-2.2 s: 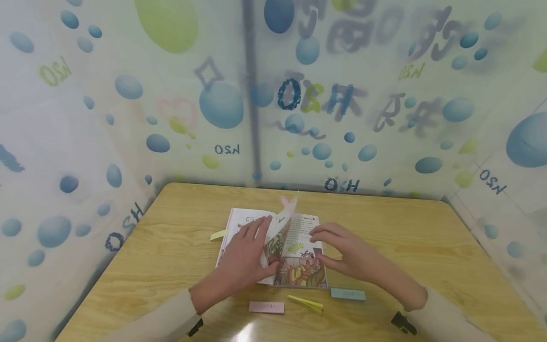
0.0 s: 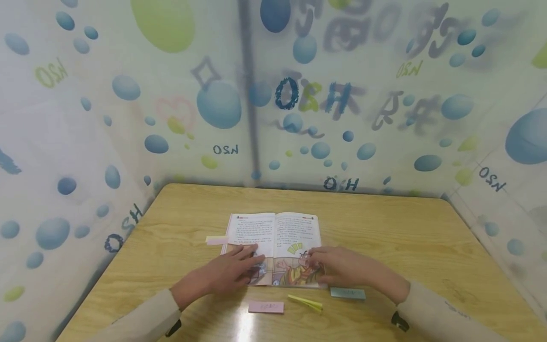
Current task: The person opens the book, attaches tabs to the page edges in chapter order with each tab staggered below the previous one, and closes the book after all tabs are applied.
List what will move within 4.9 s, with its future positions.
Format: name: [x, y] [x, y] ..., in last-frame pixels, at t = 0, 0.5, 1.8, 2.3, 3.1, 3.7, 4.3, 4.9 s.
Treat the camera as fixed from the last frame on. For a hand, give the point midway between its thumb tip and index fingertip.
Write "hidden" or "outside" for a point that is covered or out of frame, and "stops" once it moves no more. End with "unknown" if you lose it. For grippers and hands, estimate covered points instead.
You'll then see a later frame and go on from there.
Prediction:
left hand: [252, 268] [253, 270] [294, 255] [272, 236] [242, 242] [255, 264] stops
right hand: [308, 276] [310, 271] [306, 252] [314, 253] [304, 277] [306, 278] [312, 277] [312, 280]

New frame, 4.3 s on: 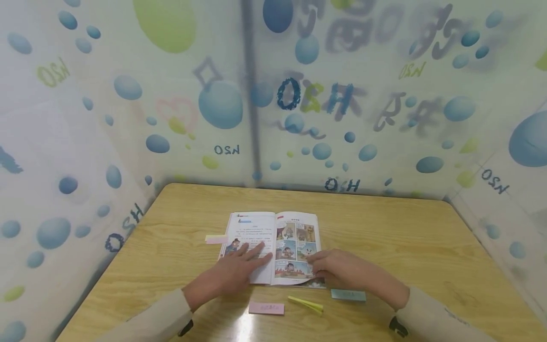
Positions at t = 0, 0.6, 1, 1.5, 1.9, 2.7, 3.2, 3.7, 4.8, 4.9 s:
left hand: [254, 267] [259, 266] [284, 269] [284, 264] [275, 257] [259, 242] [258, 259] [267, 254] [271, 248] unknown
right hand: [313, 279] [313, 282] [311, 281] [308, 264] [312, 257] [303, 275] [291, 276] stops

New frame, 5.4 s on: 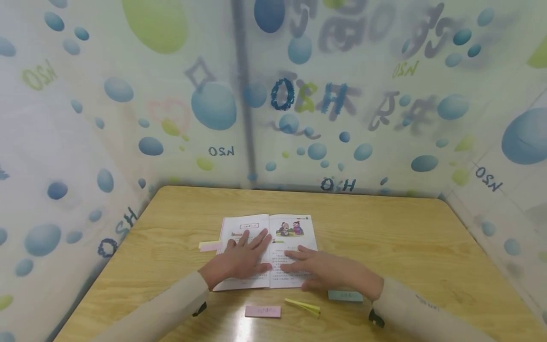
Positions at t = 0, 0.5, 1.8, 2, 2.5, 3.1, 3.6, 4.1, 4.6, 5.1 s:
blue sticky tab pad: [345, 296] [345, 296] [345, 296] [345, 296] [345, 296] [345, 296] [344, 294] [343, 285] [329, 266] [315, 259]
right hand: [288, 277] [298, 278] [297, 279] [297, 279] [305, 278] [336, 283] [343, 298] [342, 289] [329, 271] [314, 264]

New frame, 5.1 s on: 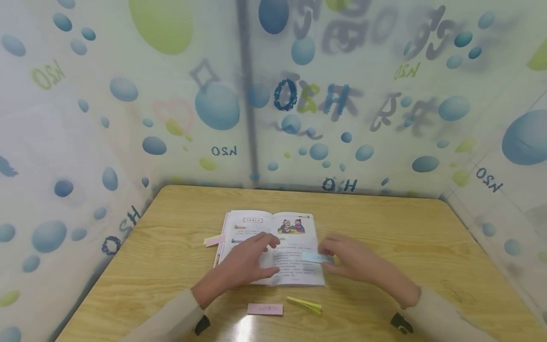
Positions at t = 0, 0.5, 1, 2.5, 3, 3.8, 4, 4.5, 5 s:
blue sticky tab pad: [317, 257] [303, 258] [298, 262] [296, 260] [296, 259] [295, 258] [294, 260] [290, 260] [290, 258]
left hand: [275, 257] [280, 258] [284, 264] [284, 263] [285, 263] [283, 263] stops
right hand: [316, 262] [302, 262] [297, 267] [300, 266] [304, 263] [302, 259] [299, 260] [289, 259] [289, 258]

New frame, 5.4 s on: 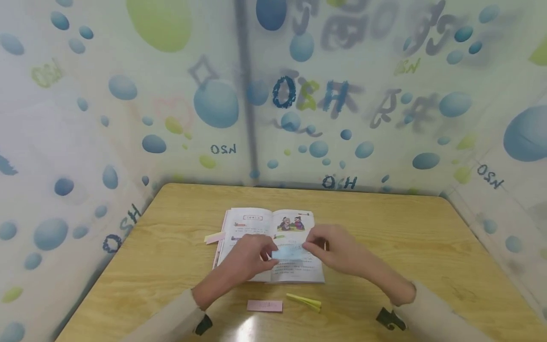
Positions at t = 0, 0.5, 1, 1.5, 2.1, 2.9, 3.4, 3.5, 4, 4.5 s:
blue sticky tab pad: [286, 254] [272, 269] [255, 286] [256, 294] stops
single blue sticky tab: [294, 248] [310, 245] [316, 249] [316, 251] [315, 250] [306, 249] [309, 247] [316, 243] [323, 244] [325, 246]
left hand: [272, 259] [256, 271] [241, 289] [239, 288] [255, 264] [287, 251] [287, 252] [286, 253] [286, 255] [295, 253]
right hand: [301, 249] [319, 246] [323, 250] [324, 252] [323, 251] [313, 250] [318, 246] [322, 243] [329, 242] [329, 246]

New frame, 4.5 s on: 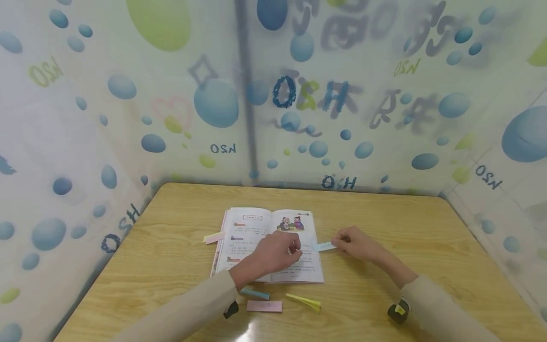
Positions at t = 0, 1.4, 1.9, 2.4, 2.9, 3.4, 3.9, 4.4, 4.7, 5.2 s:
left hand: [295, 253] [304, 248] [305, 248] [300, 250] [253, 261] [220, 265] [220, 262] [220, 262] [223, 265] [221, 256]
right hand: [329, 246] [328, 247] [332, 246] [333, 246] [321, 252] [317, 241] [309, 235] [300, 223] stops

